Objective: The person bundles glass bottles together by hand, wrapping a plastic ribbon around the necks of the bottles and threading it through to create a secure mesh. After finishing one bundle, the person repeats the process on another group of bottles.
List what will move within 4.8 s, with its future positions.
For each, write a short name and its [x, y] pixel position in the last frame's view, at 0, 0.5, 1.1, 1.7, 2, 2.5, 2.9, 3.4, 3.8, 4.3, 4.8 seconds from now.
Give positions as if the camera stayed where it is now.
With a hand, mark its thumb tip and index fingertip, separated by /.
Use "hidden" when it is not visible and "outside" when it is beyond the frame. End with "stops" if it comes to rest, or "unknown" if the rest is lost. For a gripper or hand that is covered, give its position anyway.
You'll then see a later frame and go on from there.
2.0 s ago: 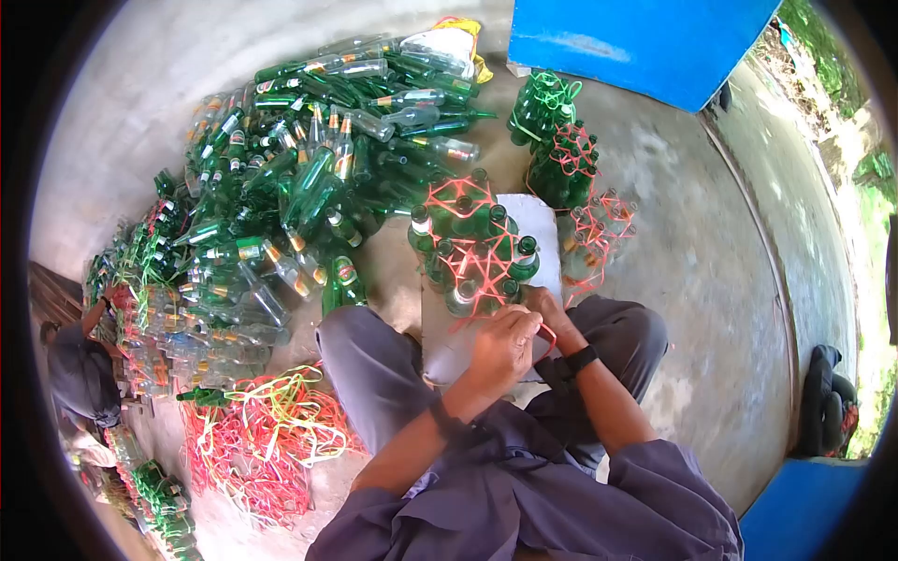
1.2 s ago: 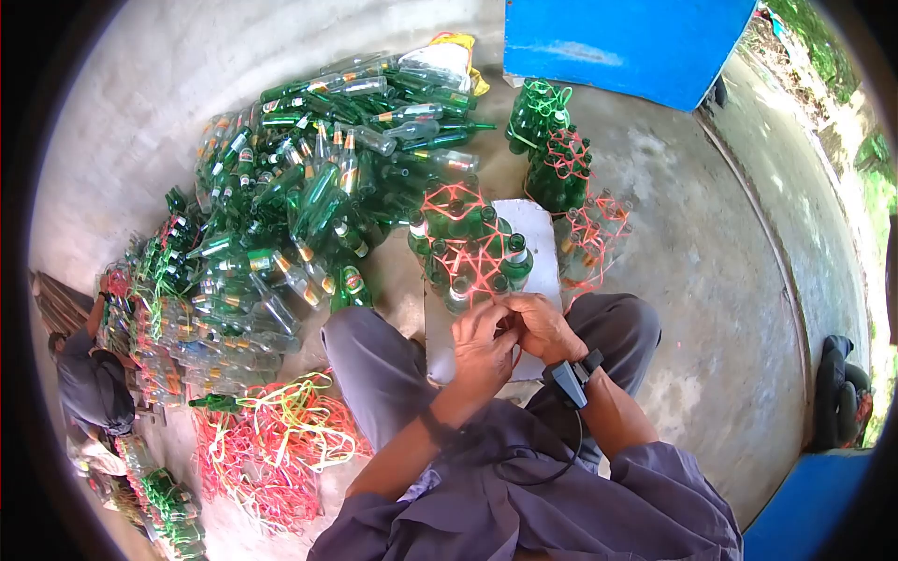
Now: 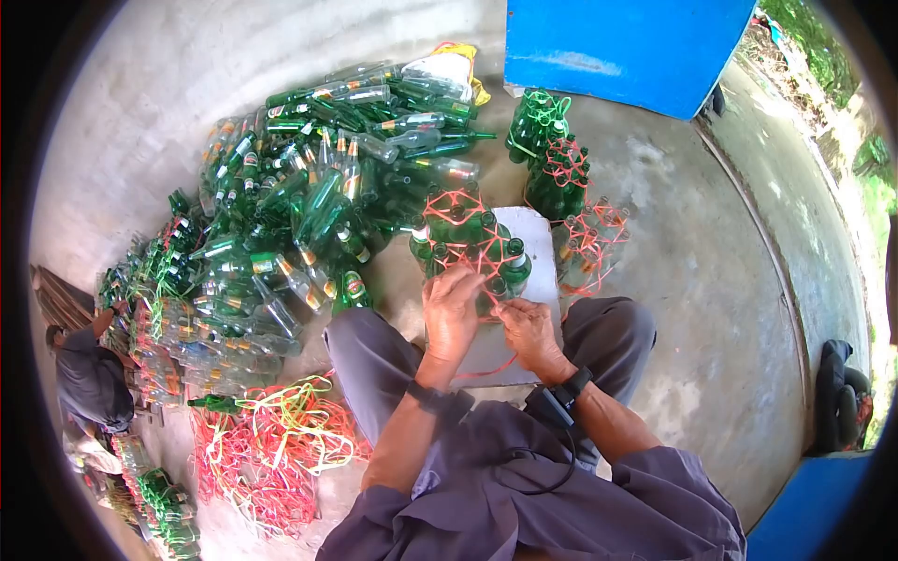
red plastic ribbon: [490, 296] [484, 287] [485, 283] [498, 303] [496, 315] [480, 327] [479, 333] [496, 305] [513, 299] [492, 261] [478, 259]
right hand: [501, 309]/[494, 315] [490, 298]/[491, 304] [494, 286]/[492, 293] [525, 328]/[531, 335] [515, 342]/[509, 356] [486, 376]/[484, 392] [486, 393]/[485, 412] [505, 339]/[509, 340] [547, 317]/[543, 319] [504, 266]/[505, 265] [481, 258]/[491, 259]

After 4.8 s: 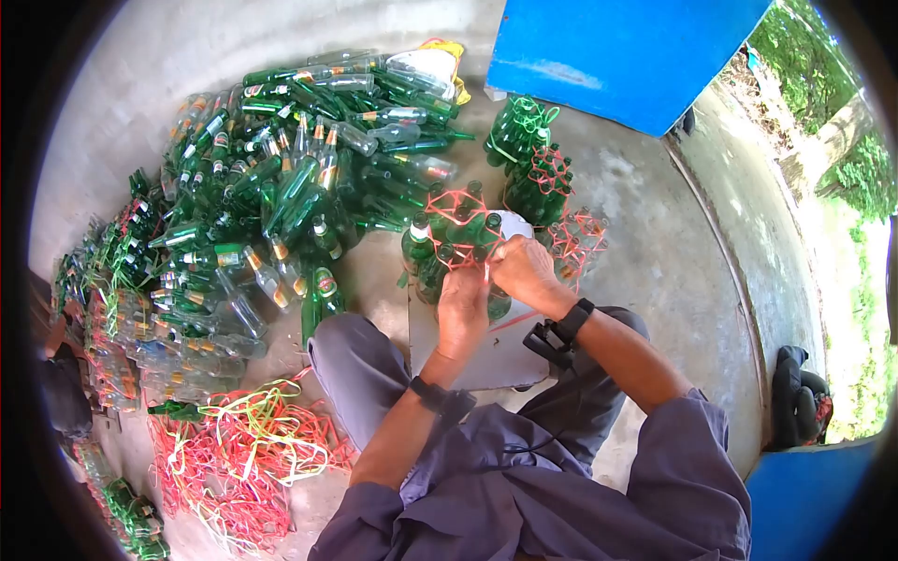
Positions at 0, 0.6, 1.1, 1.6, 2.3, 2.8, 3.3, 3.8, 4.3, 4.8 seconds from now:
red plastic ribbon: [488, 264] [485, 264] [481, 267] [479, 271] [472, 267] [477, 267] [483, 268] [491, 277] [499, 308] [499, 319]
right hand: [492, 262]/[500, 264] [486, 265]/[493, 273] [486, 274]/[485, 272] [478, 268]/[484, 270] [475, 276]/[485, 280] [480, 270]/[493, 272] [491, 273]/[503, 279] [502, 285]/[509, 285] [514, 330]/[519, 333] [518, 342]/[518, 345]

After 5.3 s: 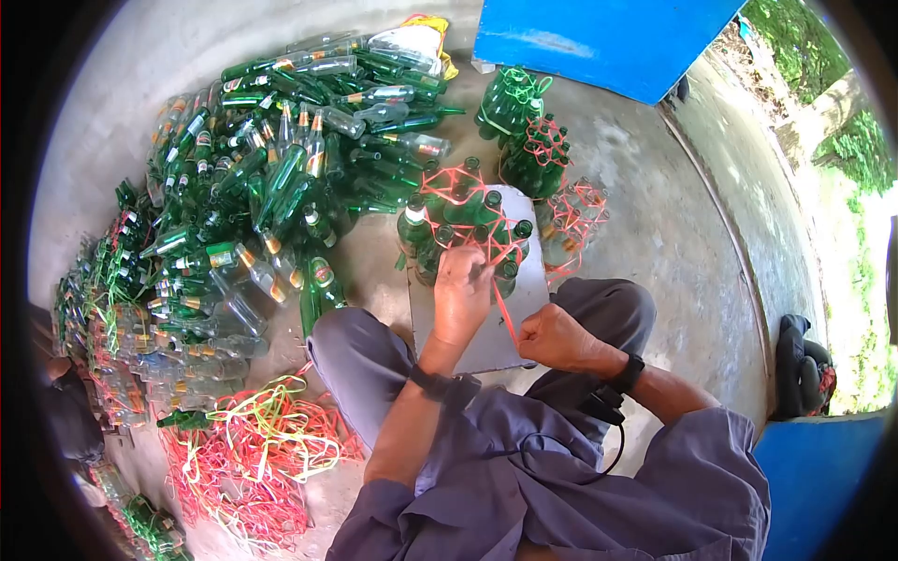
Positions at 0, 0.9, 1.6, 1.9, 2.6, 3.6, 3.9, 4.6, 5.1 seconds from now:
bundle of green glass bottles tied with red ribbon: [460, 226] [472, 234] [487, 233] [492, 230] [464, 220] [465, 223] [465, 223] [456, 227] [454, 227]
left hand: [489, 271]/[481, 262] [484, 279]/[488, 267] [482, 281]/[487, 270] [485, 278]/[491, 269] [483, 282]/[486, 262] [447, 258]/[447, 252] [434, 256]/[436, 253] [426, 246]/[429, 243] [425, 243]/[428, 240]
right hand: [523, 345]/[526, 347] [507, 348]/[513, 351] [500, 350]/[508, 351] [503, 349]/[510, 350] [513, 328]/[515, 335] [543, 261]/[544, 262] [513, 234]/[522, 192] [472, 241]/[437, 202] [473, 236]/[475, 226]

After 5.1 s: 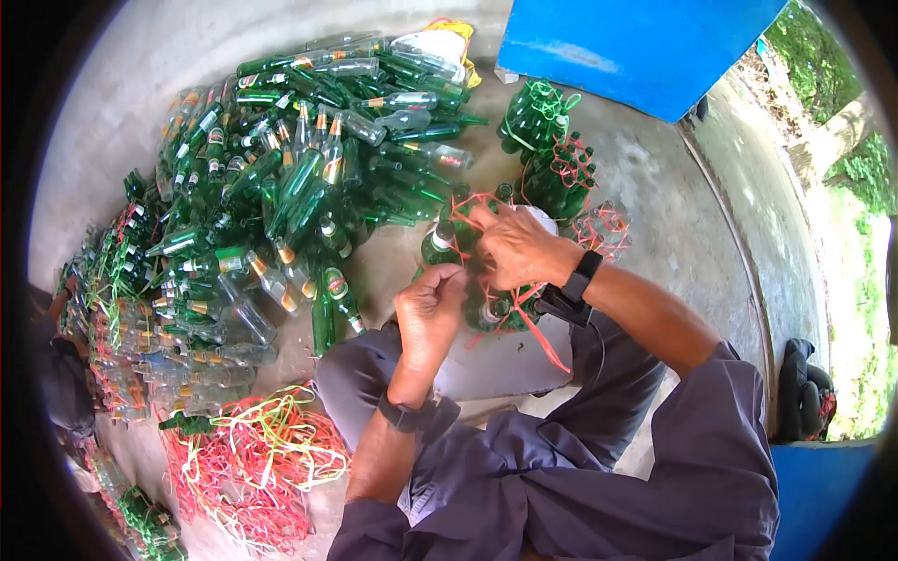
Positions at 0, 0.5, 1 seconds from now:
bundle of green glass bottles tied with red ribbon: [485, 258] [497, 260] [538, 268]
red plastic ribbon: [540, 338] [547, 341] [599, 340]
left hand: [457, 277]/[460, 273] [455, 256]/[462, 253] [463, 254]/[470, 254]
right hand: [504, 268]/[507, 258] [510, 280]/[513, 268] [558, 277]/[565, 267]

